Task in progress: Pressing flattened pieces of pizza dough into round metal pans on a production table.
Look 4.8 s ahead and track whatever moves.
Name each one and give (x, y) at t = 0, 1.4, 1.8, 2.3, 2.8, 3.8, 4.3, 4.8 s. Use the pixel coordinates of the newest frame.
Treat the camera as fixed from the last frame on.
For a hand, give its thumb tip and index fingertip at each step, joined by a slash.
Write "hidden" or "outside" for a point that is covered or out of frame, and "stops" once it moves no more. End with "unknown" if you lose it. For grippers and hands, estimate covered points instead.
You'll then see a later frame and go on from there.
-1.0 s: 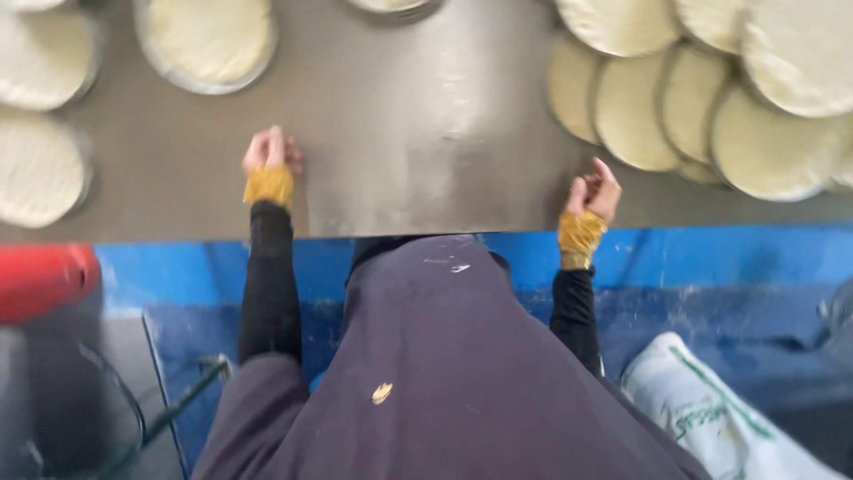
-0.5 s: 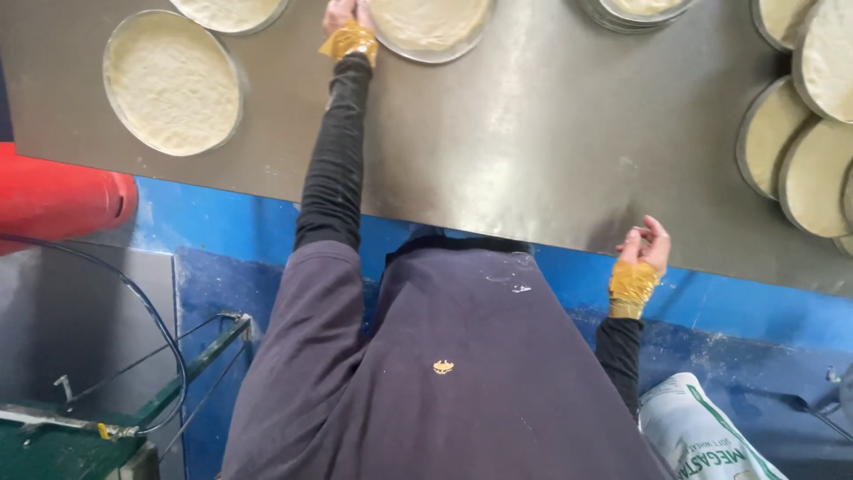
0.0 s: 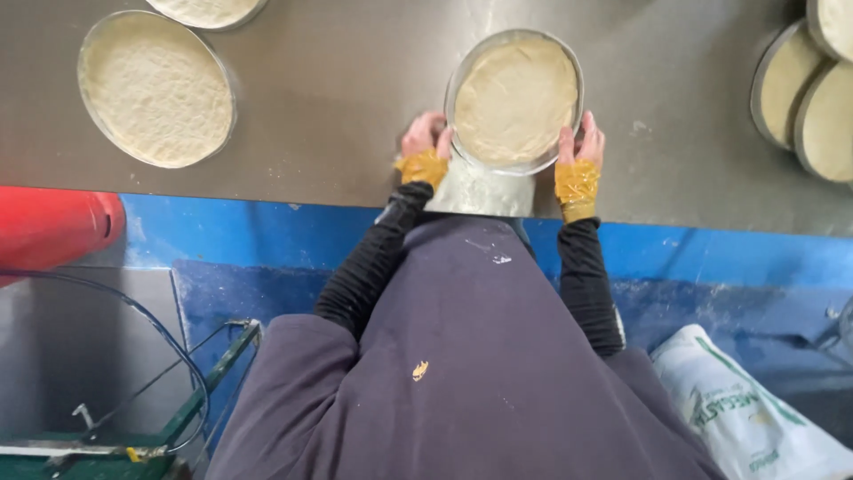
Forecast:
round metal pan with pizza dough: (514, 101) (512, 104) (512, 113) (512, 125) (513, 130) (514, 117) (511, 106) (508, 117)
left hand: (450, 125)/(442, 112) (447, 114)/(442, 108) (447, 120)/(439, 111) (447, 120)/(444, 110) (447, 124)/(445, 117) (442, 132)/(437, 120) (446, 124)/(439, 94) (437, 109)/(443, 93)
right hand: (562, 131)/(589, 111) (444, 158)/(451, 114) (442, 160)/(451, 112) (446, 145)/(456, 104) (449, 158)/(455, 120) (442, 152)/(454, 113) (443, 147)/(450, 104) (436, 155)/(446, 108)

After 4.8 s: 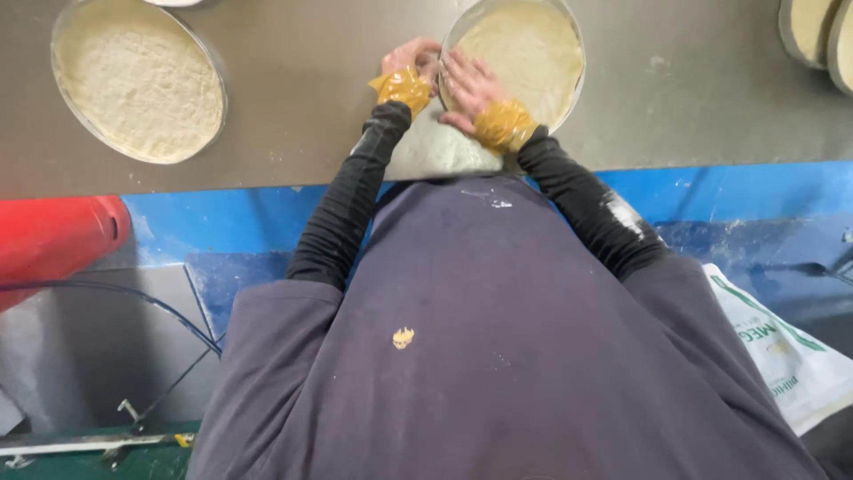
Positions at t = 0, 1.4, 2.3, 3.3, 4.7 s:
left hand: (434, 68)/(438, 50) (449, 89)/(441, 79) (447, 77)/(443, 62) (448, 85)/(440, 77) (435, 72)/(427, 72)
right hand: (440, 119)/(445, 65) (448, 144)/(454, 86) (447, 93)/(459, 46) (445, 114)/(455, 62) (439, 102)/(448, 49)

